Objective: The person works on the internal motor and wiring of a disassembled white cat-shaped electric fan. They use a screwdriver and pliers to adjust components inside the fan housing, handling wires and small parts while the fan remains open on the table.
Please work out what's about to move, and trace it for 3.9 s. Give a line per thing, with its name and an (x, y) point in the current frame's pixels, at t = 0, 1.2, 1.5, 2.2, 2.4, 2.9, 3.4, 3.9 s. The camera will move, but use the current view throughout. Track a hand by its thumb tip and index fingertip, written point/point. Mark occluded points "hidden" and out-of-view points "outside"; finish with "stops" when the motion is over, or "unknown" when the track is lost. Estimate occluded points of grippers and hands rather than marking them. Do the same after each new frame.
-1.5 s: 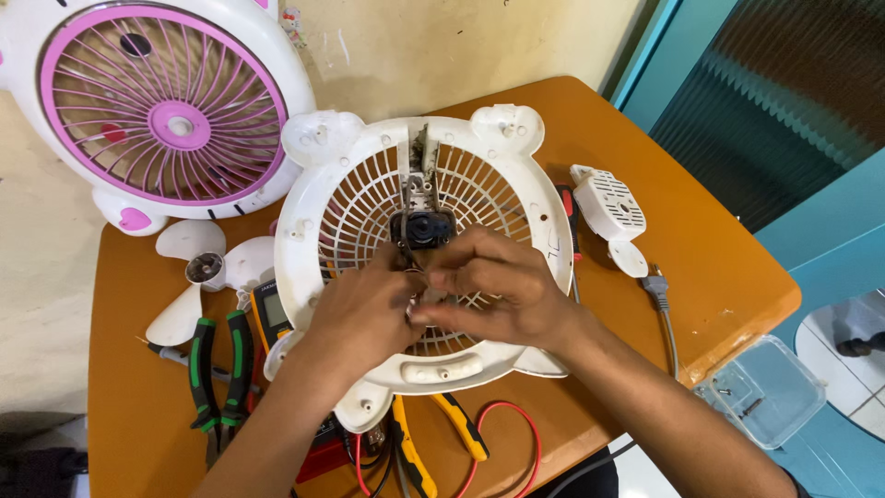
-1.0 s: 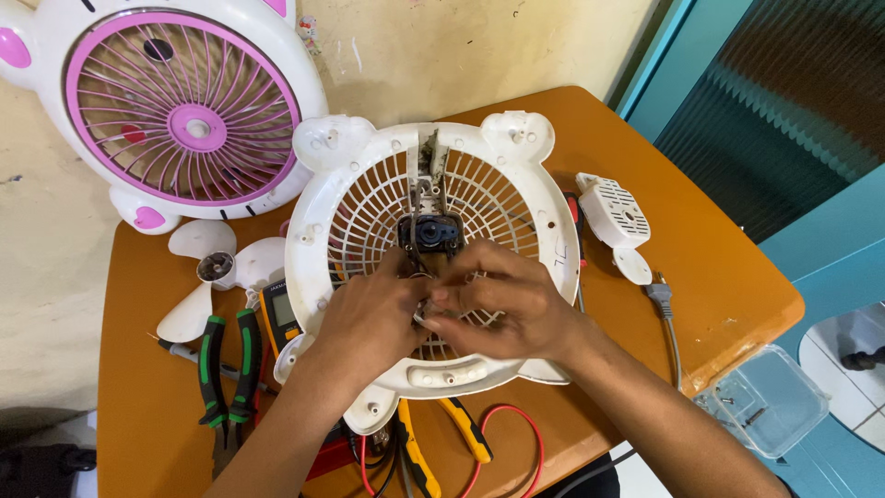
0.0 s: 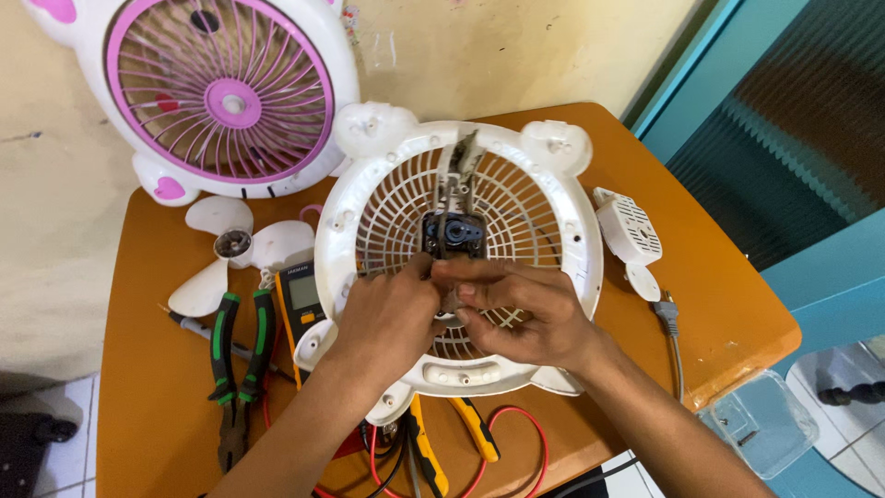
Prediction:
white fan rear housing with motor: (456, 255) (449, 250) (445, 250) (460, 256) (459, 245) (458, 240) (460, 236) (460, 232)
yellow tester screwdriver with clear handle: hidden hidden (465, 299) (469, 297) (470, 296) (473, 295) (473, 294) (477, 276)
left hand: (438, 327)/(435, 296) (357, 259)/(341, 223) (354, 258)/(320, 209) (372, 270)/(348, 256) (374, 276)/(355, 247) (374, 276)/(354, 245) (377, 275)/(353, 239) (378, 275)/(352, 237)
right hand: (466, 320)/(483, 302) (420, 325)/(435, 314) (448, 315)/(458, 292) (498, 332)/(471, 308) (498, 322)/(471, 289) (491, 314)/(479, 286) (477, 303)/(490, 287) (490, 307)/(487, 284)

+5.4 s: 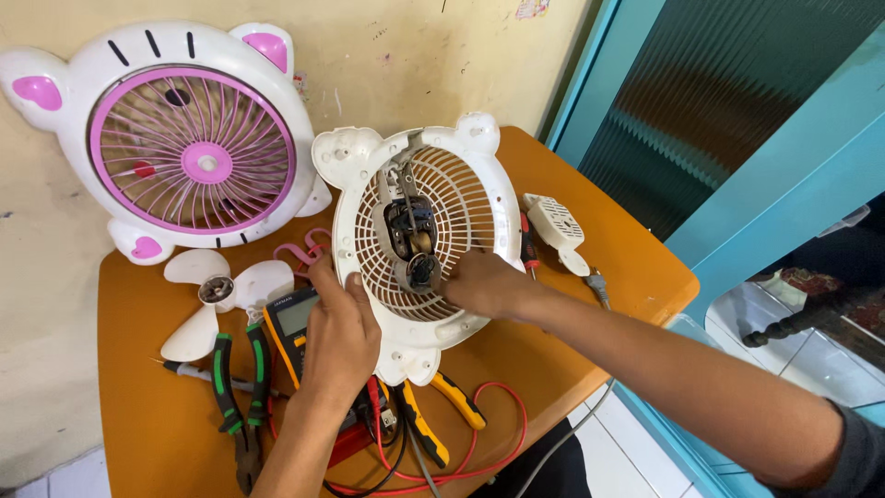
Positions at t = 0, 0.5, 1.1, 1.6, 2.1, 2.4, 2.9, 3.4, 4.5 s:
yellow tester screwdriver with clear handle: hidden hidden hidden (438, 262) (444, 284) (471, 264) (515, 229) (558, 195) (566, 222)
left hand: (357, 278)/(337, 254) (359, 276)/(340, 254) (358, 276)/(336, 251) (355, 274)/(334, 253) (356, 274)/(334, 251) (359, 271)/(336, 244) (342, 268)/(325, 249) (338, 264)/(319, 253) (430, 289)/(424, 283)
right hand: (441, 287)/(462, 298) (452, 294)/(446, 288) (467, 307)/(463, 295) (450, 295)/(446, 278) (439, 285)/(454, 286) (462, 302)/(459, 288) (460, 290)/(474, 291) (502, 222)/(526, 206) (510, 227)/(547, 245)

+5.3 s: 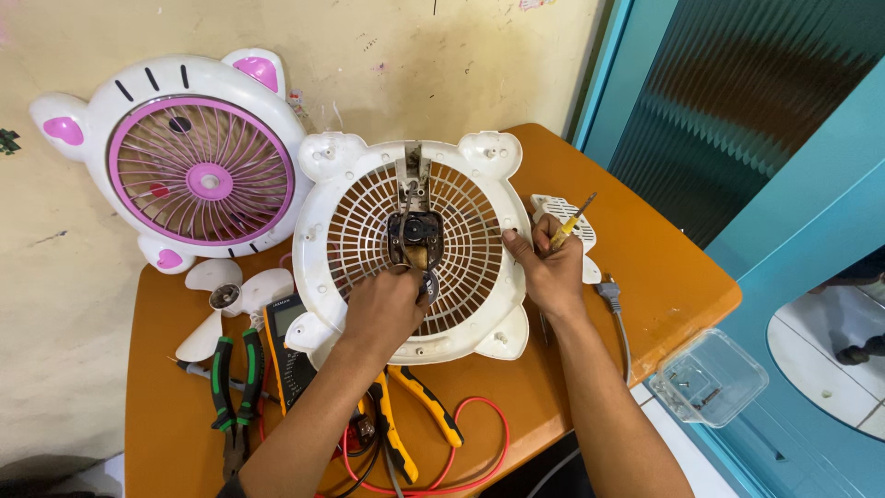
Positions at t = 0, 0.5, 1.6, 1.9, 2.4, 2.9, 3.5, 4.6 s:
left hand: (425, 298)/(416, 290) (417, 302)/(415, 297) (418, 296)/(422, 260) (408, 295)/(443, 276) (399, 288)/(421, 267) (407, 304)/(417, 281) (409, 312)/(421, 287) (393, 285)/(407, 249)

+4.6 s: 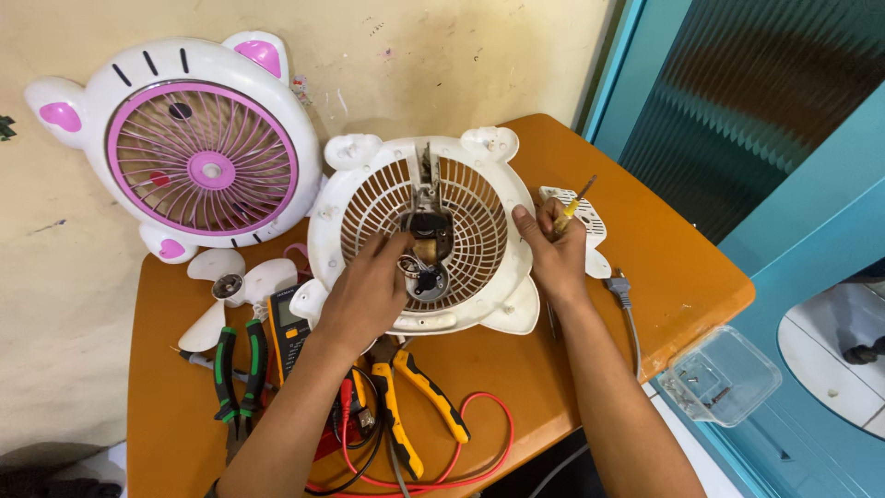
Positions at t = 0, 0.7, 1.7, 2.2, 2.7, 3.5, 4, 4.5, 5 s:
white fan rear housing with motor: (423, 235) (421, 231) (411, 218) stops
yellow tester screwdriver with clear handle: (567, 214) (557, 207) (436, 356) (434, 335) (462, 328) (429, 341) (428, 342) (431, 338) (449, 320)
left hand: (397, 276)/(411, 239) (395, 253)/(397, 238) (339, 359)/(332, 353) (354, 361)/(363, 333) (359, 360)/(379, 322) (355, 361)/(370, 332) (355, 360)/(370, 329) (355, 360)/(370, 328) (364, 353)/(366, 323)
right hand: (518, 211)/(549, 239) (534, 202)/(522, 212) (431, 367)/(438, 348) (435, 353)/(427, 322) (463, 343)/(474, 312) (430, 357)/(437, 329) (428, 359)/(435, 331) (429, 352)/(437, 326) (458, 327)/(470, 307)

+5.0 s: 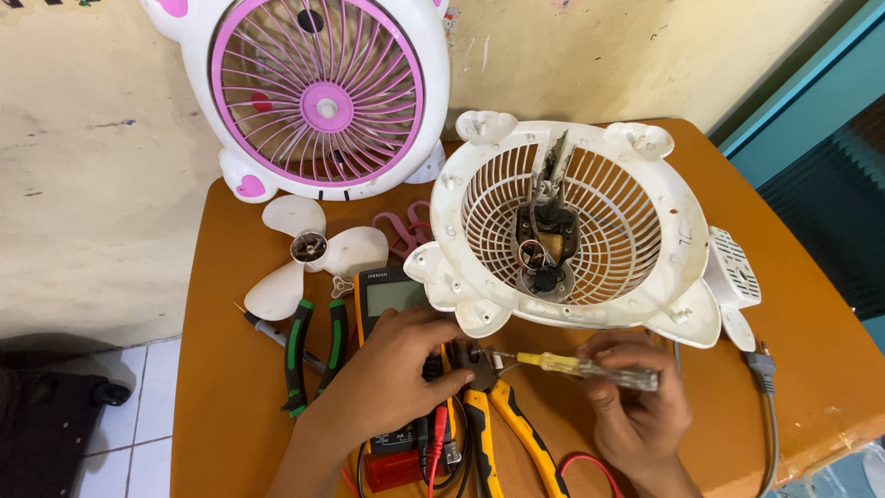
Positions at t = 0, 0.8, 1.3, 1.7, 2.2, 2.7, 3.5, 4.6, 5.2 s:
yellow tester screwdriver with clear handle: (578, 367) (609, 370) (652, 236) (668, 194) (648, 215) (642, 226) (652, 218) (668, 202) (692, 198)
left hand: (469, 377)/(473, 338) (487, 380)/(496, 365) (539, 271)/(549, 265) (512, 221)/(516, 206) (510, 196)/(522, 187) (504, 177)/(514, 183) (517, 188)/(526, 186) (544, 209)/(553, 216) (527, 195)/(542, 199)
right hand: (590, 380)/(608, 359) (643, 384)/(642, 353) (699, 245)/(697, 216) (715, 183)/(720, 161) (673, 215)/(693, 191) (659, 244)/(684, 220) (672, 231)/(689, 213) (714, 202)/(746, 175) (746, 190)/(771, 174)

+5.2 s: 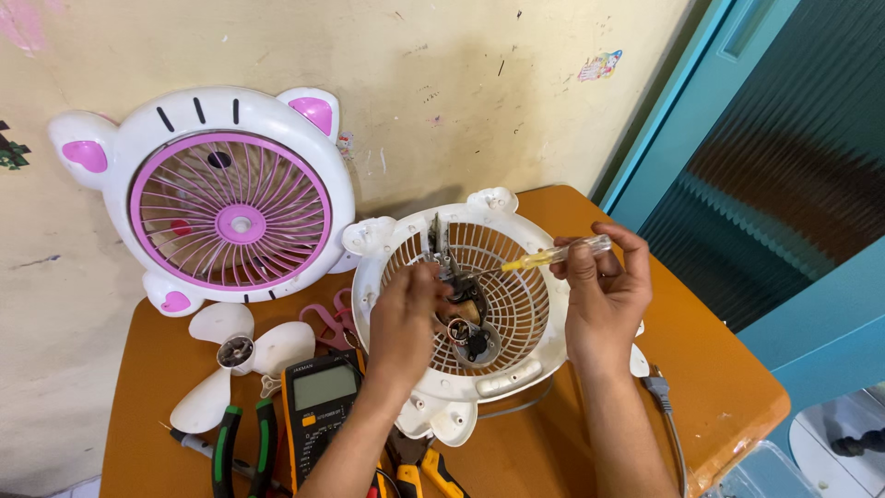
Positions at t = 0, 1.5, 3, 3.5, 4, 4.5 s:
white fan rear housing with motor: (462, 302) (473, 304) (487, 301) (487, 301) (478, 306) (479, 310)
yellow tester screwdriver with clear handle: (549, 256) (541, 364) (553, 360) (549, 358) hidden hidden
left hand: (426, 274)/(443, 273) (396, 310)/(379, 261) (404, 315)/(387, 266) stops
right hand: (580, 245)/(595, 230) (537, 385)/(562, 369) (553, 376)/(583, 362) (542, 371)/(572, 356) (492, 326)/(503, 303) (507, 309)/(505, 285)

